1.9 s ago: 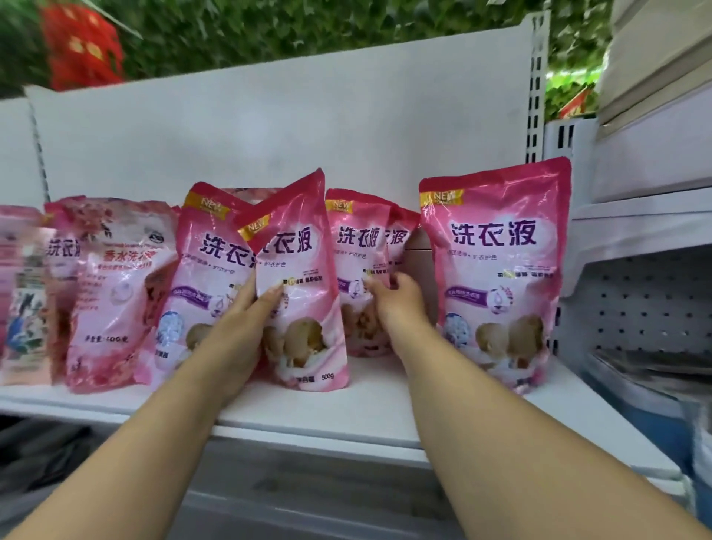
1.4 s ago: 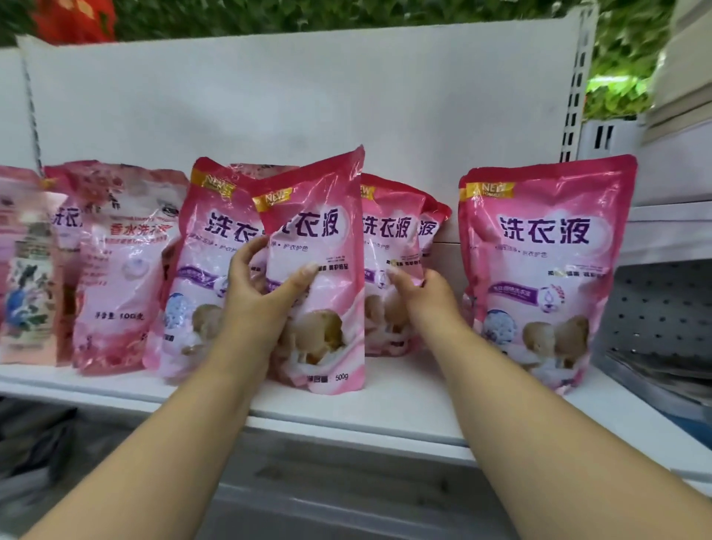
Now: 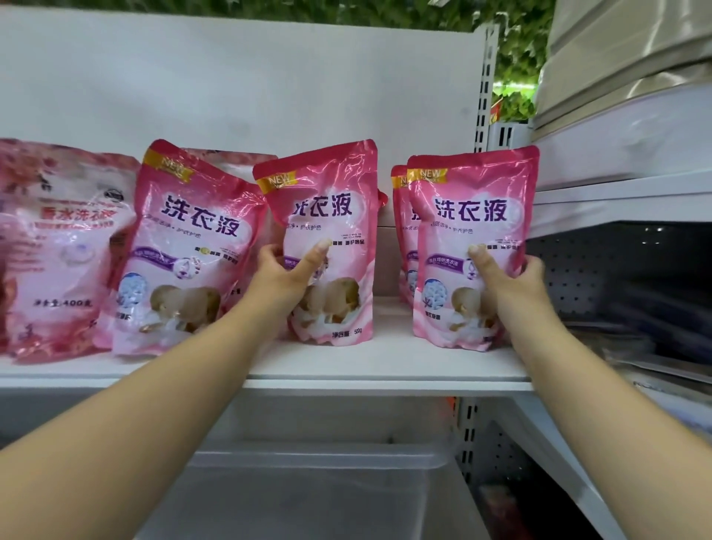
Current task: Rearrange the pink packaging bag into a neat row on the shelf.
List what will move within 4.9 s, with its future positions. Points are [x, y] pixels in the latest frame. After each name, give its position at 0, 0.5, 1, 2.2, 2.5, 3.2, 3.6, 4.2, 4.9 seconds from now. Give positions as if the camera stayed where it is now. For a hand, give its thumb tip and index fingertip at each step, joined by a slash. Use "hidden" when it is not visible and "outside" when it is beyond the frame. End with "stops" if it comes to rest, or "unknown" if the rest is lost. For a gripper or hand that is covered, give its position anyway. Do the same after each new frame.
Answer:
bright pink detergent pouch: [187, 251] [197, 249] [77, 256] [279, 229] stops
pale pink floral detergent pouch: [236, 167] [236, 167] [218, 236] [53, 237] outside [22, 237] outside outside outside
small peach pouch with woman illustration: hidden hidden hidden [205, 213] [241, 242] [223, 250] [184, 253] outside outside
left hand: [328, 234]/[288, 239] [192, 273]/[125, 238] [93, 275]/[32, 268] [68, 272]/[33, 266] [39, 238]/[40, 243] [49, 253]/[69, 257] outside outside outside
right hand: [474, 240]/[504, 249] [277, 227]/[279, 242] [207, 227]/[273, 222] [141, 207]/[144, 224] [215, 245]/[267, 255] [218, 231]/[212, 244] [190, 212]/[180, 232] outside outside

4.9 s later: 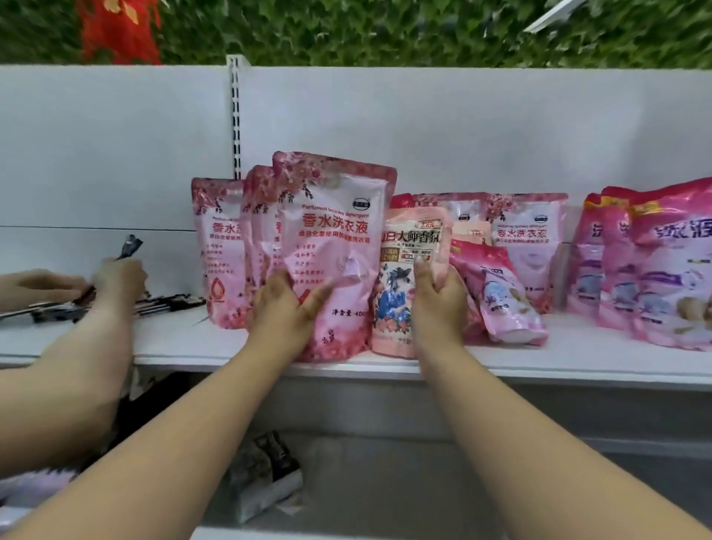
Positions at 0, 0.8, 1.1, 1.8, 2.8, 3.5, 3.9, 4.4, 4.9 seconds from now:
pale pink floral detergent pouch: [526, 247] [526, 247] [526, 247] [529, 251] [521, 205] [463, 234] [472, 234] [477, 231] [485, 235]
bright pink detergent pouch: [498, 292] [498, 292] [498, 292] [494, 289] [534, 298] [556, 260] [540, 257] [534, 258] [542, 243]
left hand: [342, 273]/[292, 262] [351, 310]/[278, 267] [463, 320]/[432, 293] [526, 319]/[514, 284] [534, 265]/[489, 232] [506, 275]/[449, 252] [511, 279]/[461, 256] [521, 279]/[463, 253] [527, 280]/[463, 250]
right hand: [415, 240]/[408, 275] [393, 323]/[457, 260] [497, 306]/[509, 289] [527, 261]/[539, 261] [558, 246]/[534, 262] [543, 253]/[550, 246] [538, 252]/[541, 248] [516, 240]/[565, 236] [524, 257]/[569, 248]

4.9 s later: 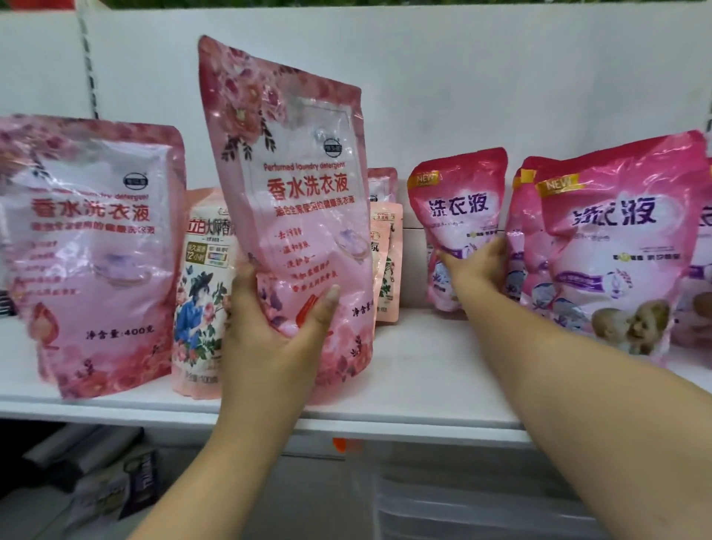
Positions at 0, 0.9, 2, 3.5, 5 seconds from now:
small peach pouch with woman illustration: [206, 295] [206, 295] [206, 295] [185, 267] [217, 252]
pale pink floral detergent pouch: [300, 223] [334, 251] [321, 259] [239, 256] [284, 243]
left hand: [341, 290]/[280, 244] [347, 290]/[301, 244] [138, 356]/[155, 297] [247, 327]/[154, 241] [255, 282]/[191, 233]
right hand: [440, 249]/[499, 237] [395, 211]/[359, 244] [262, 301]/[355, 264] [324, 228]/[256, 300] [296, 146]/[301, 170]

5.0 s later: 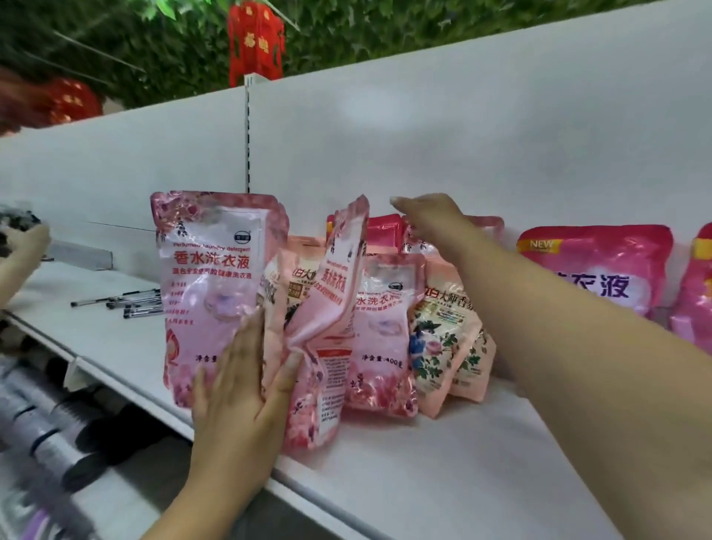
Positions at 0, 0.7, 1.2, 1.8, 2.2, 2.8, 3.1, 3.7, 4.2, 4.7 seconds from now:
small peach pouch with woman illustration: [276, 317] [272, 316] [267, 320] [268, 349] [264, 350] [292, 331] [296, 331] [279, 343] stops
pale pink floral detergent pouch: [328, 323] [321, 323] [310, 318] [326, 346] [332, 351] [364, 334] [359, 329] [353, 320] stops
bright pink detergent pouch: [378, 236] [362, 213] [396, 139] [504, 349] [503, 347] [575, 337] [589, 338] [584, 340] [565, 350] [565, 350]
left hand: [290, 363]/[262, 295] [280, 370]/[247, 302] [265, 390]/[238, 305] [300, 422]/[241, 319] [296, 412]/[255, 308] [368, 383]/[292, 297] [333, 399]/[287, 332] [285, 475]/[271, 417] [172, 440]/[189, 415] [122, 405]/[146, 366]
right hand: [386, 196]/[393, 217] [370, 172]/[384, 177] [435, 39]/[431, 50] [550, 218]/[553, 219] [477, 346]/[508, 357] [536, 345]/[633, 356] [539, 352]/[638, 365] [561, 440]/[578, 424] [214, 441]/[239, 459] [102, 354]/[139, 349]

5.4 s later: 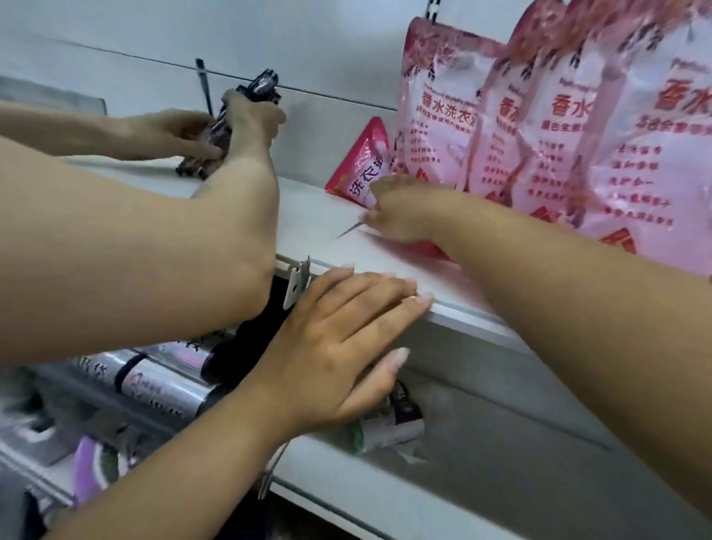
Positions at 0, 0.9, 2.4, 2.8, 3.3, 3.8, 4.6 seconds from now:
bright pink detergent pouch: [365, 169] [373, 176] [403, 110] outside hidden outside outside
left hand: [405, 325]/[424, 280] [408, 202]/[392, 250] [425, 162]/[363, 174] outside/[655, 220] unknown
right hand: [358, 210]/[372, 192] [378, 173]/[401, 183] [414, 70]/[420, 103] outside/[709, 111] unknown

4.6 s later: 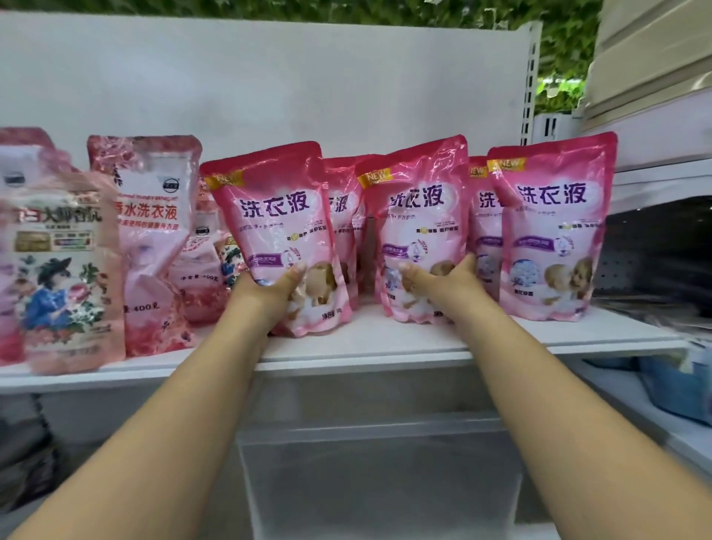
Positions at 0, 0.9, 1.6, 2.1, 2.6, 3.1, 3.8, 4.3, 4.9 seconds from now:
bright pink detergent pouch: [421, 232] [450, 233] [447, 233] [421, 233] [441, 234] [411, 229] [327, 224] hidden hidden
pale pink floral detergent pouch: [22, 178] [22, 178] [22, 178] [22, 178] [22, 178] [22, 178] [21, 280] [78, 307] [61, 315]
small peach pouch with woman illustration: [61, 273] [61, 273] [61, 273] [61, 273] [61, 273] [61, 273] [75, 289] [147, 278] [112, 280]
pale pink floral detergent pouch: [147, 243] [147, 243] [147, 243] [147, 243] [147, 243] [147, 243] [130, 199] [162, 223] [119, 221]
bright pink detergent pouch: [284, 239] [330, 237] [328, 233] [329, 235] [327, 234] [313, 234] [300, 234] stops
left hand: [304, 259]/[294, 267] [345, 291]/[303, 278] [342, 283]/[293, 250] [346, 278]/[289, 254] [346, 276]/[290, 250] [316, 268]/[295, 252] [45, 230]/[49, 179] [90, 233]/[77, 213] [34, 245]/outside
right hand: [400, 259]/[471, 245] [433, 263]/[483, 248] [431, 265]/[486, 245] [407, 261]/[447, 255] [437, 269]/[455, 282] [385, 210]/[428, 169] [77, 230]/[180, 194] [137, 241]/[197, 254] [109, 250]/[142, 258]

